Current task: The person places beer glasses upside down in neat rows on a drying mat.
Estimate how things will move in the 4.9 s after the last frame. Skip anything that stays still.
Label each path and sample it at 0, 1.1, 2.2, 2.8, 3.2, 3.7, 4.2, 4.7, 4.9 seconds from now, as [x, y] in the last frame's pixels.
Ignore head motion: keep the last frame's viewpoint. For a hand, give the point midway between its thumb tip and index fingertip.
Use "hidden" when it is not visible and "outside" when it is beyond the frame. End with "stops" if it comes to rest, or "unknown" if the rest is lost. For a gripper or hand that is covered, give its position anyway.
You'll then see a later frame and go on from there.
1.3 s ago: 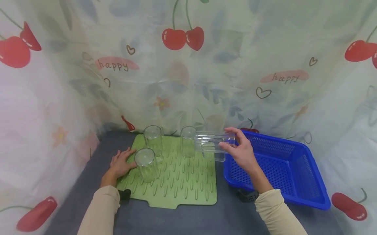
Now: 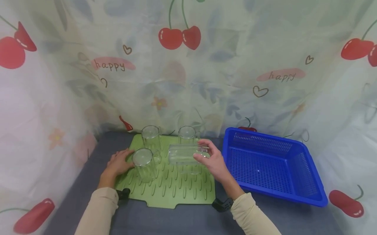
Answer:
left hand: [137, 155] [146, 129] [176, 148] [178, 150] [181, 153] [182, 154] [160, 135] [141, 134] [138, 138]
right hand: [196, 147] [192, 148] [192, 148] [189, 152] [186, 155] [185, 157] [186, 157] [185, 158] [184, 158]

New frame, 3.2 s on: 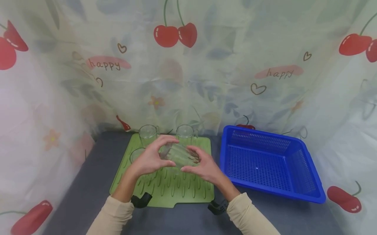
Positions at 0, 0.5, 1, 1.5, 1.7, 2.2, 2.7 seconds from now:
left hand: [179, 152] [180, 154] [157, 135] [138, 134] [135, 138] [135, 150] [136, 154]

